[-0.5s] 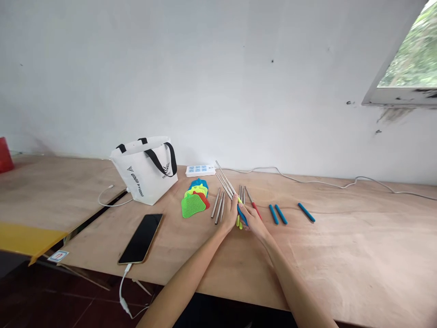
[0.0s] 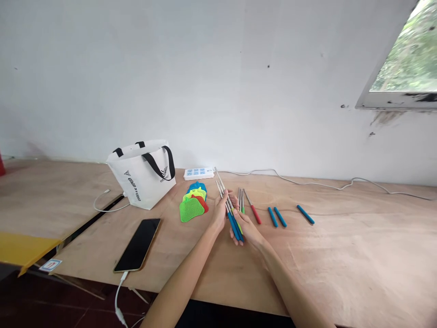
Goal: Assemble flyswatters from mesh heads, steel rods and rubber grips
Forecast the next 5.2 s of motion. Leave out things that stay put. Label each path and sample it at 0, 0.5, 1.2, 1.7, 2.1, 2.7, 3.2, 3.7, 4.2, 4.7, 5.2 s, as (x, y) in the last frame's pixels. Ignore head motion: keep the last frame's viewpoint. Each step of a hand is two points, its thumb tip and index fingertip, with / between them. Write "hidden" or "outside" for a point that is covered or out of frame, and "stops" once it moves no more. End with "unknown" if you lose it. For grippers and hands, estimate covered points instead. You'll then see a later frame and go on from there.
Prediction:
bunch of steel rods: (223, 190) (214, 196) (218, 200) (245, 204) (236, 210) (207, 188) (202, 190) (204, 188) (209, 188) (211, 188) (227, 198)
bunch of blue and yellow rubber grips: (236, 226) (228, 221) (232, 234) (252, 242) (254, 273) (323, 216) (307, 210) (276, 208) (278, 209) hidden hidden
blue rubber grip: (305, 214) (305, 214) (305, 214) (305, 214) (305, 214) (305, 214) (301, 215) (274, 216) (274, 217) (278, 216) (280, 217)
blue rubber grip: (272, 217) (272, 217) (272, 217) (272, 217) (272, 217) (272, 217) (272, 217) (269, 217) (262, 218) stops
left hand: (227, 189)/(230, 191) (213, 185)/(217, 183) (224, 190)/(225, 202) (250, 194)/(247, 205) (233, 185)/(235, 184) (213, 180)/(213, 187) (209, 192)/(211, 198) (210, 193)/(211, 199) (215, 195)/(215, 200) (214, 197)/(215, 203) (228, 208)/(229, 217)
right hand: (232, 210)/(227, 215) (228, 214)/(227, 222) (226, 222)/(229, 230) (249, 227)/(247, 238) (250, 256)/(246, 271) (320, 214)/(318, 223) (302, 206)/(302, 212) (270, 205)/(270, 206) (273, 205)/(275, 197) (275, 206)/(272, 203) (277, 207)/(273, 205)

